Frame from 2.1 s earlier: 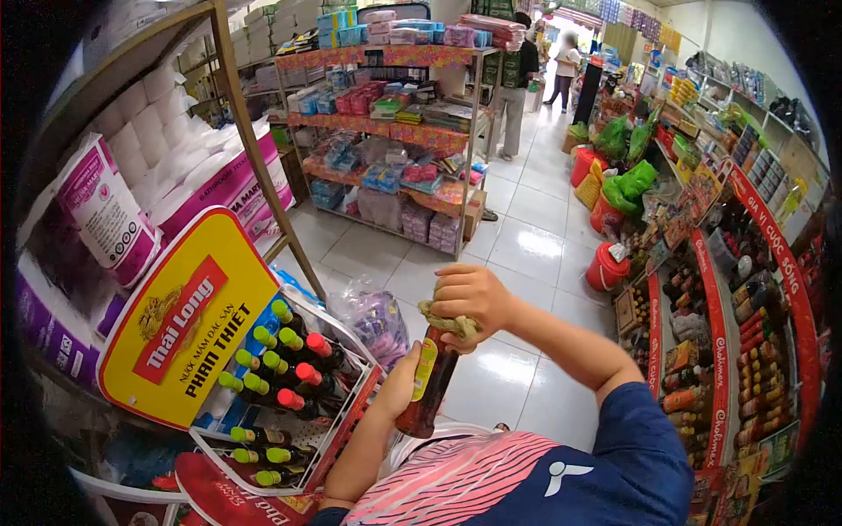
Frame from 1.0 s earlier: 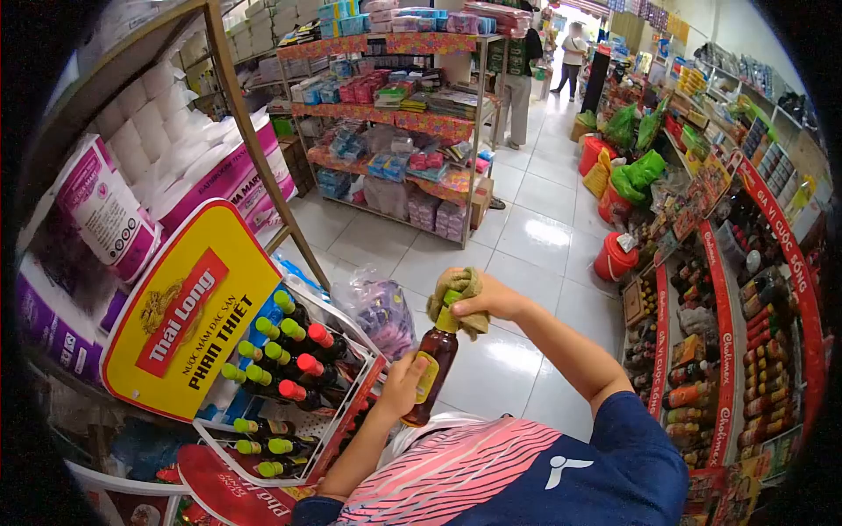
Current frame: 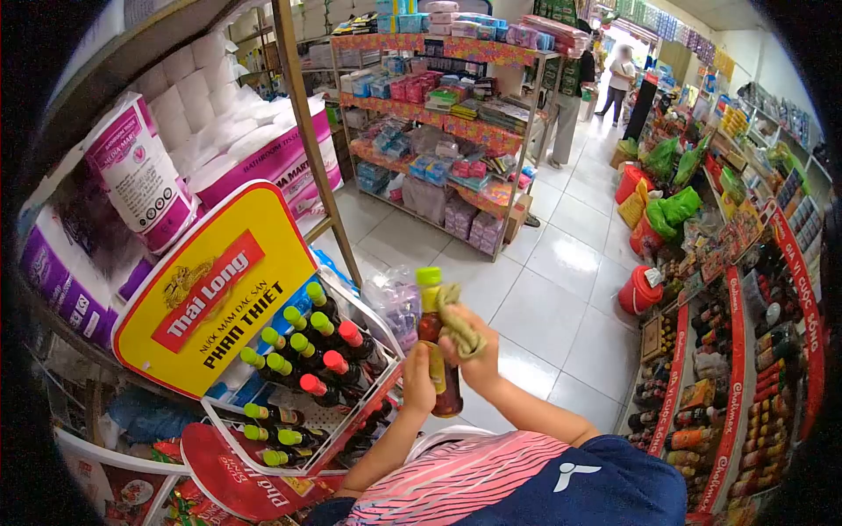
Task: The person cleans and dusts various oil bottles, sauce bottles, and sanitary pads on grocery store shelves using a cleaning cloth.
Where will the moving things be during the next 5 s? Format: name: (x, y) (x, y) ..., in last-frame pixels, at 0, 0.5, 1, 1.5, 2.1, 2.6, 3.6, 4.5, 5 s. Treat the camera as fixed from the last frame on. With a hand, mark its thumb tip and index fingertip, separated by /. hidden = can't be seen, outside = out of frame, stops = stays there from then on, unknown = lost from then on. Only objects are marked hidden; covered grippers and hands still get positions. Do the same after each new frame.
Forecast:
dark sauce bottle with green cap and yellow label: (437, 345) (309, 372) (304, 418) (323, 424) (296, 421) (296, 421) hidden hidden hidden
olive-green cleaning cloth: (458, 323) (446, 379) (457, 383) (506, 373) (574, 312) (521, 218) (444, 82) (503, 48) (460, 45)
left hand: (418, 344)/(436, 357) (314, 403)/(310, 376) (319, 416)/(292, 419) (336, 415)/(309, 424) (341, 447)/(330, 465) (507, 217)/(512, 218) (448, 81)/(437, 75) (504, 52)/(508, 50) (463, 50)/(467, 48)
right hand: (440, 340)/(450, 309) (445, 392)/(435, 376) (450, 392)/(445, 380) (499, 383)/(494, 370) (566, 316)/(567, 305) (529, 222)/(520, 204) (528, 56)/(528, 49) stops

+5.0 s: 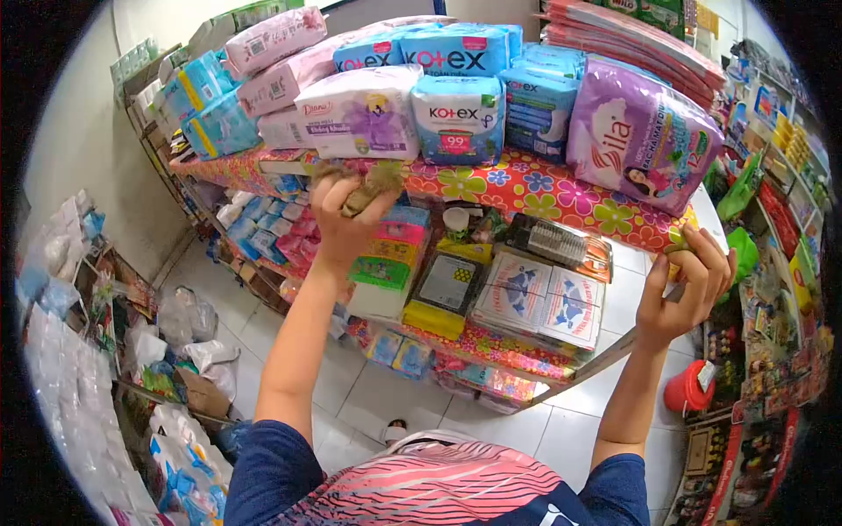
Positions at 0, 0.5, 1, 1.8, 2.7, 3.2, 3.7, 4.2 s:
olive-green cleaning cloth: (364, 185) (399, 202) (521, 218) (474, 215) (382, 392) (314, 413) (203, 186) (219, 167)
left hand: (384, 195)/(393, 195) (363, 173)/(386, 153) (505, 179)/(530, 174) (423, 166)/(458, 149) (354, 381)/(375, 366) (301, 411)/(323, 401) (205, 393)/(217, 392) (183, 285)/(186, 283)
right hand: (666, 253)/(673, 257) (666, 254)/(671, 258) (667, 259)/(672, 263) (669, 262)/(677, 270) (536, 379)/(547, 376) (323, 424)/(299, 406) (204, 186)/(202, 174) (220, 168)/(216, 161)

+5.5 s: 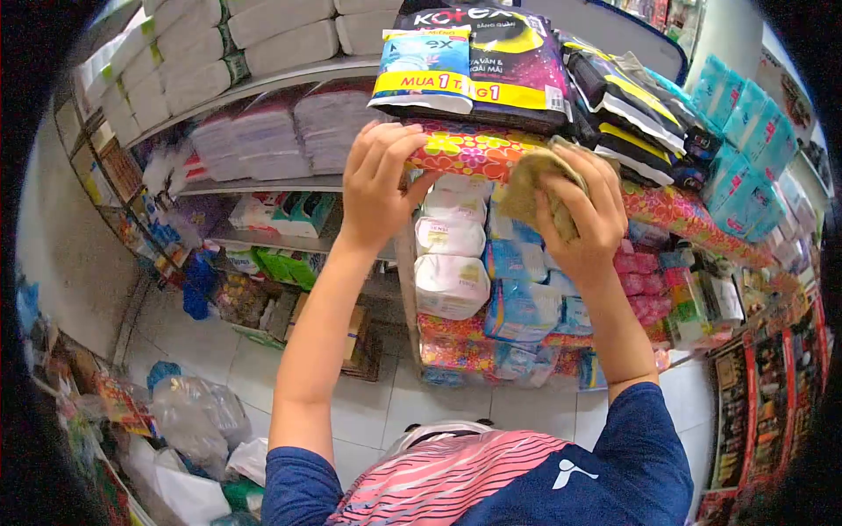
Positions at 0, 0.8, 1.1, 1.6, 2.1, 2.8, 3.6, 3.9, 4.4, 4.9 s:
olive-green cleaning cloth: (539, 188) (480, 210) (472, 204) (577, 215) (706, 264) (782, 310) (644, 243) (644, 244) (764, 284) (721, 263)
left hand: (438, 169)/(425, 138) (446, 168)/(426, 137) (447, 168)/(427, 137) (433, 170)/(431, 137) (432, 156)/(433, 132) (640, 218)/(659, 196) (629, 198)/(652, 191) (636, 201)/(655, 194) (631, 205)/(658, 196) (637, 212)/(659, 197)
right hand: (547, 191)/(553, 179) (460, 229)/(464, 224) (512, 181)/(494, 164) (621, 200)/(606, 168) (726, 256)/(719, 227) (789, 313)/(792, 310) (641, 240)/(650, 221) (674, 222)/(664, 202) (777, 288)/(776, 275) (709, 262)/(721, 257)

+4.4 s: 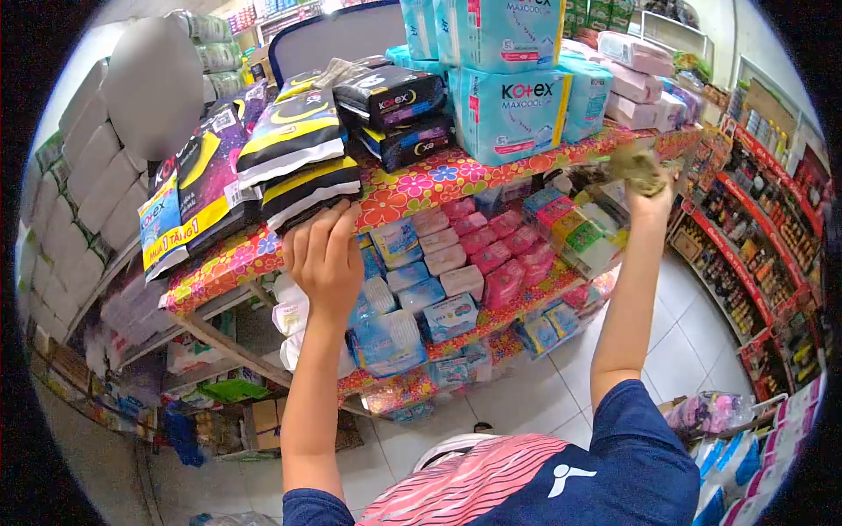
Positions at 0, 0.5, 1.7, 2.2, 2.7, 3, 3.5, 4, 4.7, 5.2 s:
olive-green cleaning cloth: (637, 167) (535, 194) (372, 399) (394, 333) (354, 355) (374, 332) (388, 318) (438, 327) (593, 391) (647, 360)
left hand: (342, 232)/(354, 208) (349, 236)/(352, 209) (363, 403)/(363, 386) (375, 370)/(359, 353) (368, 370)/(358, 360) (369, 366)/(357, 356) (366, 372)/(361, 357) (364, 370)/(360, 354) (552, 381)/(551, 365) (601, 331)/(601, 312)
right hand: (656, 160)/(648, 148) (517, 204)/(532, 188) (375, 424)/(373, 382) (395, 348)/(386, 327) (354, 365)/(342, 347) (377, 350)/(365, 330) (376, 328)/(382, 322) (432, 337)/(445, 325) (590, 392)/(588, 386) (647, 356)/(648, 350)

